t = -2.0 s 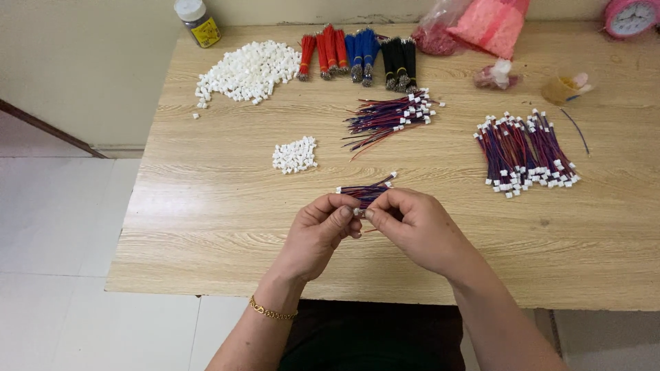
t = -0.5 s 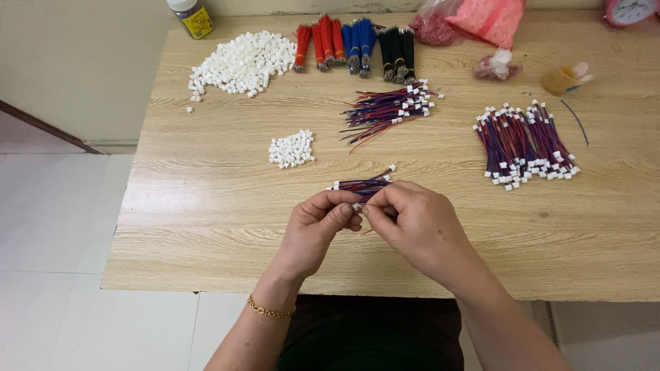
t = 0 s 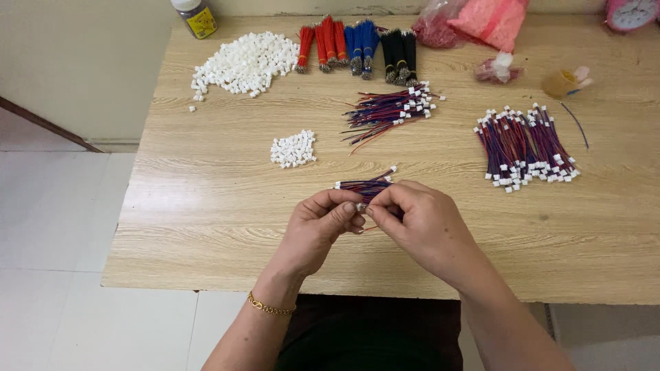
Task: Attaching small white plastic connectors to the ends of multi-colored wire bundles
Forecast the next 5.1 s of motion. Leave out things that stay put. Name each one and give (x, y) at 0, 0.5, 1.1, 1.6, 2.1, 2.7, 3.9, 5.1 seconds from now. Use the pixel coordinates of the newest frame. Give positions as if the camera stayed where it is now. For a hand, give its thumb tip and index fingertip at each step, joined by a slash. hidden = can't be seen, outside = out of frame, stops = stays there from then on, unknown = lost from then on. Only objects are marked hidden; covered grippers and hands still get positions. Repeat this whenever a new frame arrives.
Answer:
multi-colored wire set with white plug: (371, 210) (370, 208) (371, 204) (372, 199) (373, 192) (364, 183) (369, 175) (367, 177)
small white plastic connector: (360, 207) (360, 206) hidden hidden (354, 192) (351, 184) (356, 175) (356, 181)
left hand: (352, 206)/(359, 199) (351, 206)/(357, 198) (359, 203)/(364, 201) (360, 198)/(365, 196) (348, 194)/(357, 182) (343, 184)/(352, 173) (348, 175)/(356, 166) (347, 179)/(355, 171)
right hand: (373, 211)/(375, 213) (370, 206)/(372, 210) (372, 204)/(375, 202) (373, 199)/(375, 205) (384, 196)/(384, 205) (361, 190)/(362, 196) (371, 174)/(374, 180) (364, 180)/(370, 187)

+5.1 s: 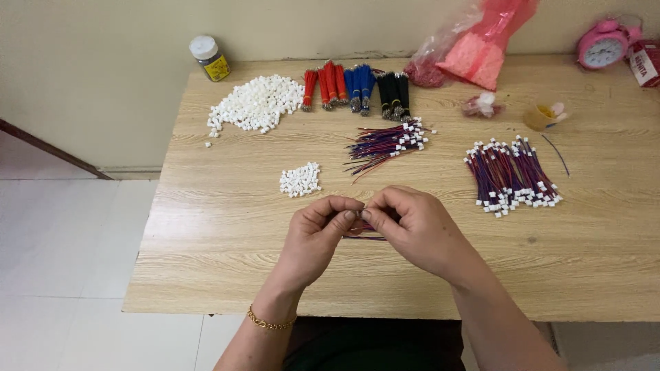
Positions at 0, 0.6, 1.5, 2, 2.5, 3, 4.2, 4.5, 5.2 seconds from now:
small white plastic connector: (359, 213) (349, 204) (354, 208) (364, 210) hidden hidden hidden hidden hidden
multi-colored wire set with white plug: hidden hidden hidden hidden hidden hidden (379, 161) (380, 158) (366, 195)
left hand: (351, 211)/(358, 204) (344, 201)/(351, 193) (347, 208)/(355, 199) (357, 210)/(364, 201) (358, 206)/(363, 196) (334, 217)/(338, 213) (328, 216)/(331, 209) (326, 212)/(329, 201) (364, 200)/(372, 194)
right hand: (365, 214)/(371, 220) (362, 214)/(359, 210) (369, 210)/(374, 217) (380, 210)/(385, 219) (372, 205)/(376, 210) (426, 160)/(430, 152) (398, 160)/(401, 157) (401, 155)/(405, 156) (377, 194)/(371, 166)

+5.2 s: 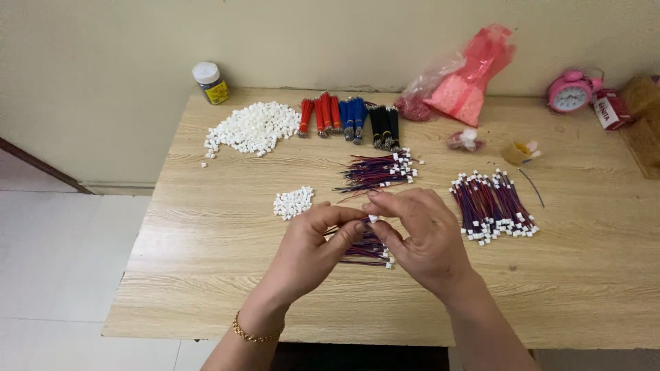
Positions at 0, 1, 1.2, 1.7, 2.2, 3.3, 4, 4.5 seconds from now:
multi-colored wire set with white plug: (361, 221) (352, 221) (352, 216) (351, 217) (349, 231) (344, 242) (358, 231) (349, 229)
left hand: (360, 225)/(367, 220) (348, 225)/(349, 226) (329, 214)/(337, 213) (341, 219)/(344, 219) (343, 233)/(345, 231) (337, 243)/(340, 244) (313, 211)/(310, 212) (330, 221)/(336, 210)
right hand: (371, 220)/(367, 194) (356, 222)/(355, 225) (359, 220)/(354, 220) (359, 221)/(355, 223) (355, 229)/(350, 225) (349, 246)/(351, 247) (360, 233)/(358, 235) (352, 231)/(350, 232)

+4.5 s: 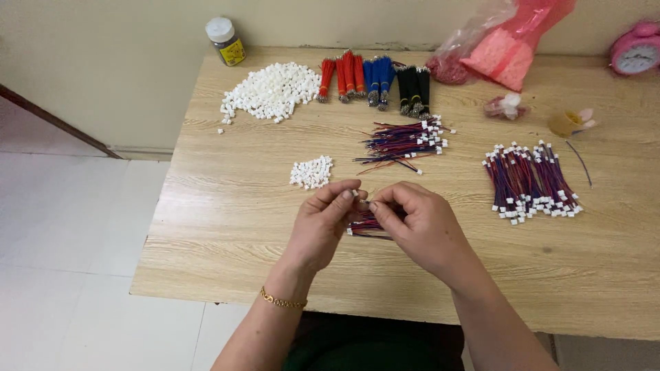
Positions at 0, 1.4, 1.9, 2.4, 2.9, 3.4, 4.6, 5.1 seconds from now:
multi-colored wire set with white plug: (371, 204) (384, 214) (380, 212) (378, 213) (378, 196) (381, 195) (375, 207) hidden
small white plastic connector: (355, 193) (368, 209) (368, 208) (368, 210) (366, 191) (365, 193) (363, 203) hidden
left hand: (350, 194)/(357, 182) (360, 207)/(366, 199) (363, 206)/(369, 199) (366, 210)/(371, 204) (358, 191)/(367, 186) (359, 191)/(366, 185) (363, 204)/(366, 196) (353, 213)/(352, 205)
right hand: (374, 206)/(372, 208) (382, 213)/(385, 218) (380, 211)/(383, 217) (377, 213)/(379, 218) (375, 204)/(370, 199) (380, 201)/(381, 207) (373, 212)/(374, 210) (412, 180)/(420, 171)

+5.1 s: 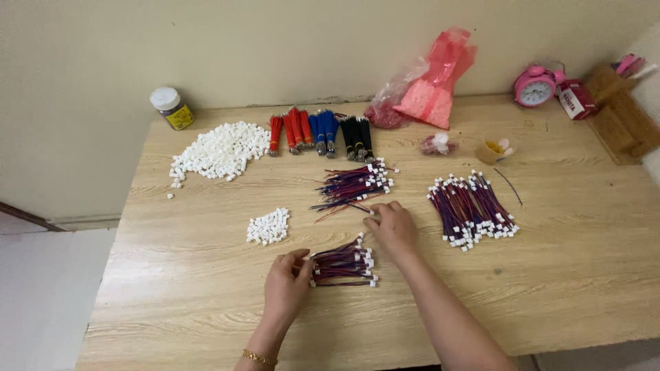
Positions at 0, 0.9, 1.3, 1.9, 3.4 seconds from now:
multi-colored wire set with white plug: hidden (343, 203) (342, 235) (337, 230) (324, 249)
left hand: (310, 262)/(309, 253) (325, 227)/(324, 204) (338, 241)/(339, 217) (296, 244)/(301, 252) (314, 259)/(313, 255)
right hand: (364, 220)/(371, 211) (366, 206)/(361, 195) (342, 243)/(338, 231) (377, 229)/(375, 213) (335, 258)/(324, 242)

